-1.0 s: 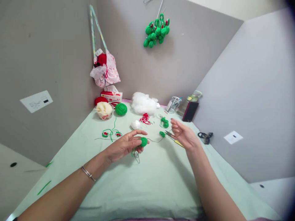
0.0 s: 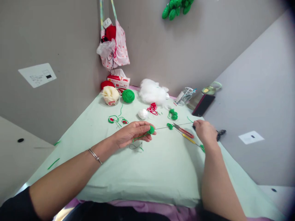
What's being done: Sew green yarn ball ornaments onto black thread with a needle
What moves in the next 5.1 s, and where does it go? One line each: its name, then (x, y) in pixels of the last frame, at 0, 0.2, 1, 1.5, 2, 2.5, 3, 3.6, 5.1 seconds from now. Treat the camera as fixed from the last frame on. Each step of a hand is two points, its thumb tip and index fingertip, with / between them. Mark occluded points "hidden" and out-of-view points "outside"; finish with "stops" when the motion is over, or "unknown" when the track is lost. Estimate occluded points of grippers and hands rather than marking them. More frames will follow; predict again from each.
small green yarn ball ornament: (151, 130) (151, 130) (151, 130) (152, 134) (153, 135) (150, 126) (151, 122) (148, 125) (150, 126)
needle with black thread: (177, 125) (161, 132) (165, 133) (163, 128) (165, 127) (153, 137) (155, 130) (156, 136) (154, 134)
left hand: (152, 126)/(153, 129) (152, 125)/(155, 130) (151, 125)/(153, 130) (154, 135)/(154, 132) (155, 140)/(154, 132) (151, 130)/(149, 122) (152, 124)/(150, 119) (154, 129)/(147, 122) (154, 130)/(151, 124)
right hand: (193, 120)/(190, 124) (169, 121)/(162, 123) (175, 120)/(168, 121) (170, 123)/(169, 131) (170, 127)/(164, 133) (155, 140)/(152, 148) (160, 136)/(153, 132) (161, 131)/(161, 135) (156, 136)/(152, 139)

